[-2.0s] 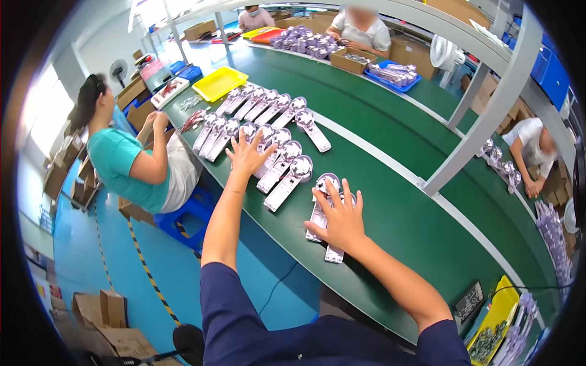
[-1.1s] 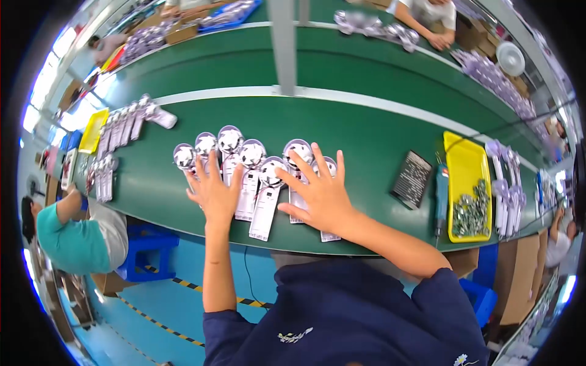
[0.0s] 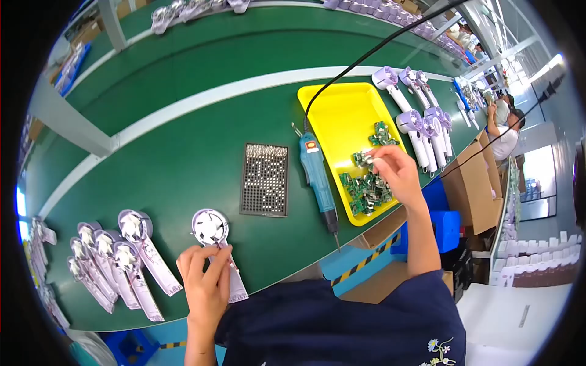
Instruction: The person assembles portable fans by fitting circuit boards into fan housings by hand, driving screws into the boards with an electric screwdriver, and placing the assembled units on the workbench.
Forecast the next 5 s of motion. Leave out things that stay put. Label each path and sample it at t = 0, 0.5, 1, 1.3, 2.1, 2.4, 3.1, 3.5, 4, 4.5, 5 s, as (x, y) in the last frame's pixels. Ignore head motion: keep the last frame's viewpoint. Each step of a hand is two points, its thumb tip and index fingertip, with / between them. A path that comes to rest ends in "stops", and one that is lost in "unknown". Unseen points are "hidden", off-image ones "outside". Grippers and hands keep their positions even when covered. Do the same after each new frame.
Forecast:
small green circuit board: (363, 160) (255, 276) (259, 289) (257, 288) (262, 270) (257, 261) (228, 252) (225, 250) (229, 249) stops
left hand: (224, 265)/(228, 251) (251, 278)/(240, 257) (252, 290)/(231, 278) (252, 292)/(227, 286) (230, 265)/(218, 230) (232, 260)/(220, 219) (212, 252)/(208, 244) (218, 256)/(215, 246) (224, 263)/(217, 246) (226, 263)/(216, 244) (229, 260)/(221, 244)
right hand: (373, 161)/(373, 159) (257, 276)/(252, 245) (270, 297)/(249, 275) (267, 299)/(249, 278) (265, 284)/(253, 257) (260, 273)/(252, 248) (240, 258)/(225, 239) (236, 260)/(228, 226) (232, 253)/(233, 233) (230, 251)/(233, 242) (311, 206)/(330, 179)

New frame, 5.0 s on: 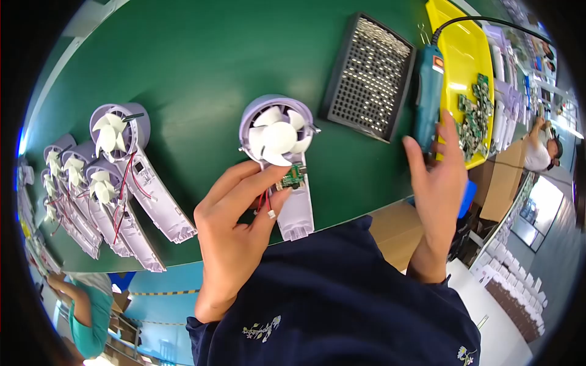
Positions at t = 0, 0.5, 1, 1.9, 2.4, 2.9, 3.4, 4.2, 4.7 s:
lilac fan housing: (285, 165) (282, 144) (294, 128) (295, 128) (304, 126) (289, 115) outside outside outside
teal electric screwdriver: (428, 102) (529, 158) (505, 147) (508, 207) (473, 242) (534, 212) (542, 183) (497, 96) (461, 131)
small green circuit board: (292, 178) (288, 155) (303, 143) (304, 141) (313, 137) (292, 124) outside outside outside
left hand: (284, 193)/(277, 164) (283, 173)/(277, 143) (295, 160)/(290, 129) (293, 159)/(290, 127) (298, 155)/(297, 124) (286, 141)/(284, 110) outside (420, 13)/outside (368, 194)/(379, 164)
right hand: (413, 138)/(445, 115) (547, 218)/(533, 129) (517, 249)/(518, 115) (503, 306)/(530, 195) (440, 330)/(467, 216) (527, 267)/(537, 190) (543, 204)/(528, 166) (487, 119)/(499, 110) (379, 174)/(412, 148)

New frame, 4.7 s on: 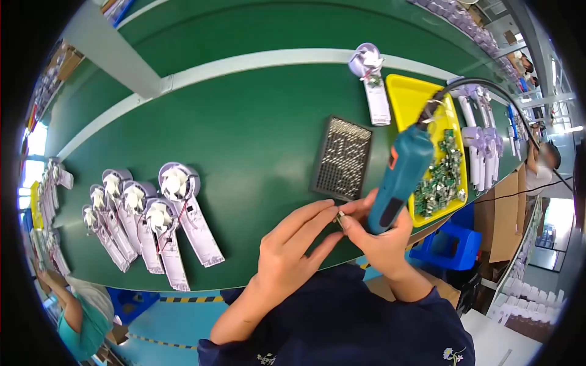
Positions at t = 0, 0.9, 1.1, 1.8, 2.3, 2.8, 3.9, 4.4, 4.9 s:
lilac fan housing: (189, 209) (189, 209) (189, 209) (189, 209) (188, 207) (270, 230) (277, 227) (272, 225) (271, 224)
teal electric screwdriver: (399, 181) (360, 205) (363, 205) (360, 236) (350, 193) (320, 204) (297, 192) (299, 187) (297, 186)
small green circuit board: (340, 218) (310, 231) (307, 255) (301, 268) (304, 238) (296, 237) (278, 234) (276, 231) (276, 229)
left hand: (335, 231)/(334, 208) (313, 244)/(297, 221) (304, 274)/(295, 234) (289, 280)/(269, 247) (194, 222)/(186, 200) (255, 235)/(254, 227) (263, 233)/(266, 226) (270, 242)/(264, 226) (273, 241)/(262, 225)
right hand: (343, 219)/(362, 199) (317, 242)/(333, 222) (316, 248)/(324, 226) (310, 276)/(316, 246) (309, 250)/(316, 214) (308, 248)/(313, 214) (282, 234)/(299, 214) (283, 229)/(295, 207) (280, 229)/(292, 205)

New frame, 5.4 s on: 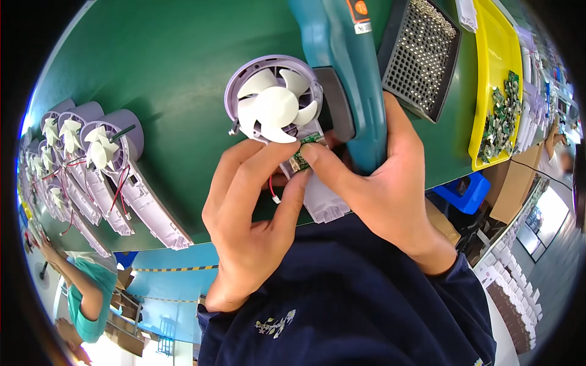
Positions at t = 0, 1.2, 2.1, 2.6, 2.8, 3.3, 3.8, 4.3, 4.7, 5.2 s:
lilac fan housing: (295, 139) (291, 142) (290, 137) (305, 122) (338, 92) (337, 92) (336, 92) (342, 91) (358, 90) (354, 91)
teal electric screwdriver: (350, 75) (350, 75) (346, 68) (557, 173) (570, 160) (556, 148) (554, 123) (566, 185) (552, 227) (542, 228)
small green circuit board: (305, 152) (299, 154) (297, 150) (315, 135) (350, 104) (349, 104) (348, 103) (352, 103) (365, 100) (363, 101)
left hand: (298, 174)/(287, 143) (277, 160)/(257, 147) (282, 160)/(260, 142) (308, 157)/(299, 124) (336, 126)/(334, 88) (336, 129)/(335, 88) (335, 128)/(334, 89) (342, 125)/(341, 88) (355, 122)/(353, 85) (356, 123)/(353, 89)
right hand: (311, 150)/(331, 109) (304, 151)/(336, 112) (304, 142)/(337, 112) (562, 233)/(541, 143) unknown

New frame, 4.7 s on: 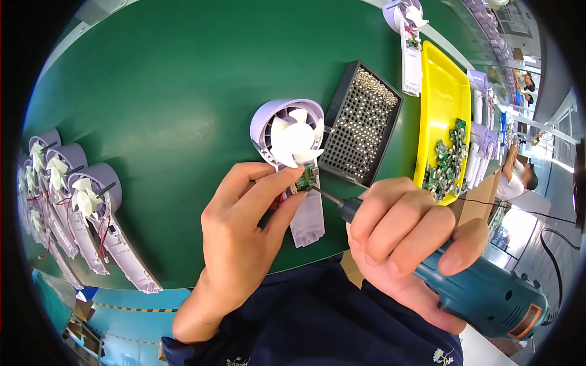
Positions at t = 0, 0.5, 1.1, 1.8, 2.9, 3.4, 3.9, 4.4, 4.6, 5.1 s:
lilac fan housing: (298, 170) (295, 171) (289, 186) (289, 189) (394, 18) (394, 30) stops
teal electric screwdriver: (458, 273) (447, 274) (405, 174) (348, 166) (474, 133) (469, 133) (423, 194) (382, 206) (375, 204) (355, 190)
small green circuit board: (303, 179) (301, 180) (292, 196) (292, 199) (396, 19) (395, 29) stops
small green circuit board: hidden hidden hidden hidden hidden hidden (355, 243) (305, 271) (303, 267) (279, 247)
left hand: (295, 196)/(293, 168) (296, 197)/(293, 170) (286, 214)/(286, 181) (291, 213)/(285, 182) (390, 30)/(384, 8) (409, 41)/outside (339, 252)/(344, 236) (294, 279)/(289, 267) (291, 279)/(284, 264) (128, 255)/(89, 235)
right hand: (437, 344)/(454, 269) (434, 341)/(443, 259) (340, 216)/(350, 176) (307, 214)/(310, 184) (461, 155)/(469, 145) (455, 157)/(467, 140) (341, 258)/(371, 188) (305, 285)/(313, 219) (300, 283)/(309, 216) (280, 269)/(297, 200)

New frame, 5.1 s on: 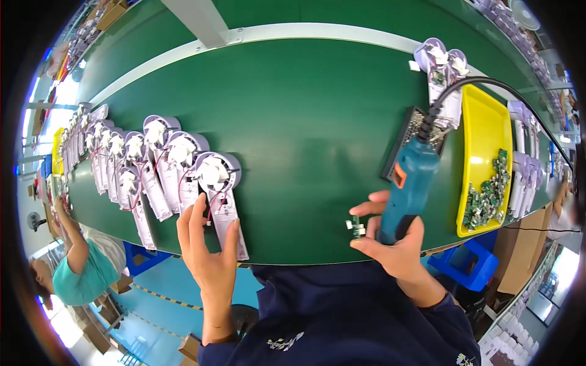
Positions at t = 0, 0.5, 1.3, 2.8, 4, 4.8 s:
lilac fan housing: (222, 199) (311, 205) (314, 205) (316, 200) (316, 198) (346, 185)
teal electric screwdriver: (408, 190) (401, 194) (335, 196) (348, 159) (349, 160) (506, 209)
small green circuit board: (355, 227) (362, 228) hidden (320, 207) (322, 205) (350, 191)
left hand: (228, 223)/(203, 198) (301, 230)/(297, 202) (300, 203)/(296, 194) (317, 219)/(308, 202) (311, 215)/(309, 199) (343, 201)/(341, 182)
right hand: (353, 246)/(372, 194) (359, 245)/(373, 203) (339, 228)/(346, 190) (324, 205)/(338, 186) (325, 203)/(342, 183) (515, 267)/(512, 190)

